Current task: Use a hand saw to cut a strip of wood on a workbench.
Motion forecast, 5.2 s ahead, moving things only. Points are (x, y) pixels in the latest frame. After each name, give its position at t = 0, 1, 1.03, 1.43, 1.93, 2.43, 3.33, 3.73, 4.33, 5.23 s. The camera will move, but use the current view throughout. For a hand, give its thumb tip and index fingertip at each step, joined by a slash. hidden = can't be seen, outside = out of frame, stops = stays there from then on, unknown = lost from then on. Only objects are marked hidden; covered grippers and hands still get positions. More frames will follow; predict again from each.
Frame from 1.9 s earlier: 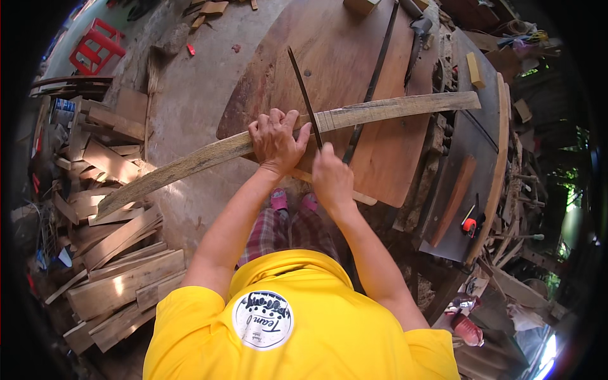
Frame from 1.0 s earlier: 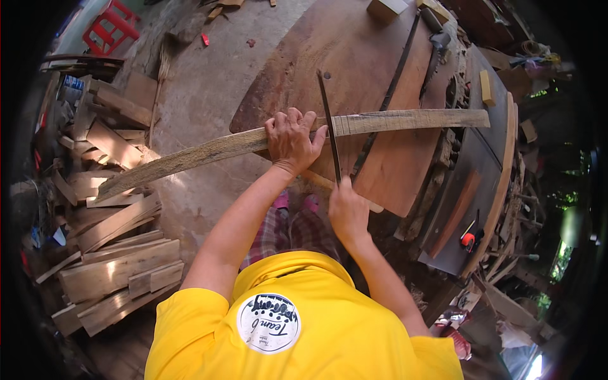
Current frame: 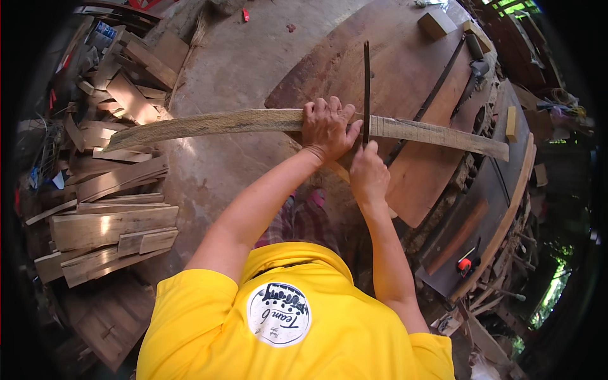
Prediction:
thin dark hand saw blade: (367, 95) (364, 125) (364, 125) (363, 129) (367, 102) (363, 99) (359, 124) (362, 120) (368, 107) (368, 109)
long curved strip of wood: (320, 121) (314, 119) (314, 119) (312, 120) (318, 119) (311, 119) (308, 121) (308, 123) (314, 121) (312, 119)
right hand: (358, 153)/(366, 158) (362, 182)/(366, 183) (361, 182)/(366, 184) (355, 184)/(361, 185) (360, 165)/(365, 167) (360, 159)/(365, 161) (354, 175)/(360, 176) (358, 171)/(364, 172) (359, 159)/(365, 163) (361, 164)/(367, 167)

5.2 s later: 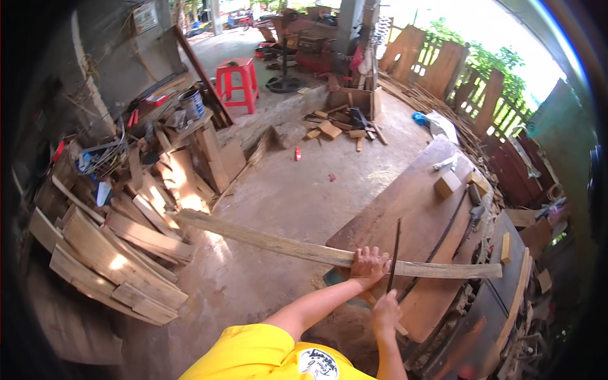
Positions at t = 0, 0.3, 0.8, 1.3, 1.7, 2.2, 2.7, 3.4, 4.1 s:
thin dark hand saw blade: (395, 256) (395, 270) (397, 247) (389, 265) (387, 266) (392, 249) (394, 242) (396, 245) (396, 250)

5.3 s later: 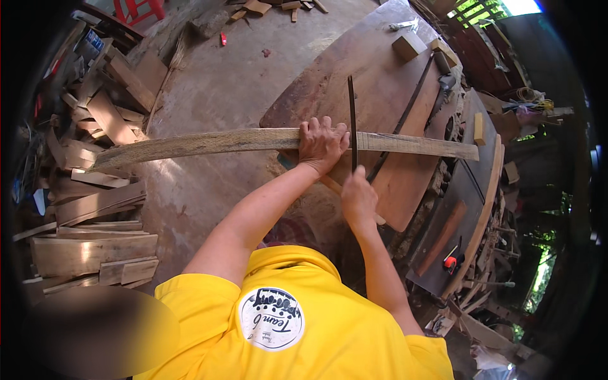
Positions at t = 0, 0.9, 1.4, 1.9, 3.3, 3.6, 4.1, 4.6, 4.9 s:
thin dark hand saw blade: (353, 123) (354, 116) (377, 121) (381, 155) (361, 136) (359, 145) (362, 122) (359, 136) (364, 120)
long curved strip of wood: (304, 139) (307, 140) (303, 138) (311, 143) (318, 144) stops
left hand: (347, 134)/(338, 133) (347, 134)/(338, 133) (344, 134)/(334, 132) (341, 140)/(336, 136) (353, 152)/(349, 137) stops
right hand: (349, 176)/(356, 179) (349, 171)/(356, 173) (367, 167)/(370, 171) (376, 204)/(379, 207) (351, 192)/(356, 196) (352, 194)/(358, 196) (354, 176)/(359, 180) (352, 187)/(357, 189) (355, 175)/(359, 177)

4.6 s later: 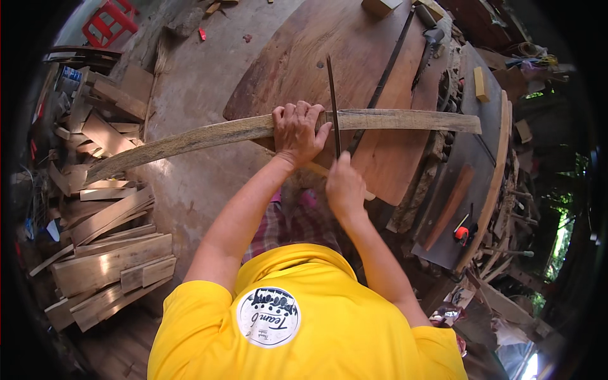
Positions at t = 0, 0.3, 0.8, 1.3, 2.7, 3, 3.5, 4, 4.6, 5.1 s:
thin dark hand saw blade: (334, 105) (338, 87) (334, 108) (339, 111) (333, 88) (335, 90) (334, 87) (336, 89) (333, 94) (332, 87)
long curved strip of wood: (289, 123) (293, 122) (287, 123) (293, 122) (222, 162) (222, 162) (222, 162) (222, 162) (222, 162) (282, 125)
right hand: (334, 162)/(340, 163) (337, 148)/(342, 150) (336, 161)/(342, 160) (338, 168)/(342, 169) (333, 141)/(342, 144) stops

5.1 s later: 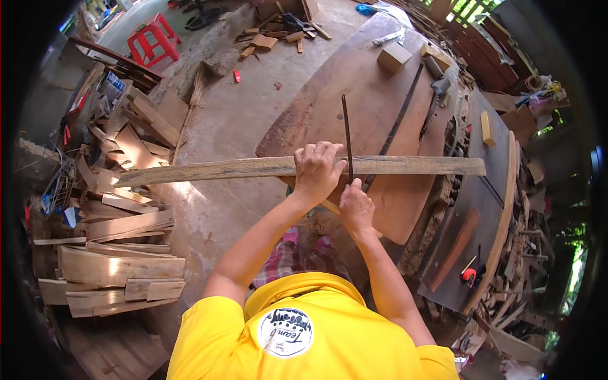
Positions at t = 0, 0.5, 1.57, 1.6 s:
thin dark hand saw blade: (348, 138) (347, 165) (347, 156) (348, 164)
left hand: (343, 161)/(340, 145) (341, 162)/(337, 156) stops
right hand: (346, 186)/(353, 189) (346, 211)/(351, 215) stops

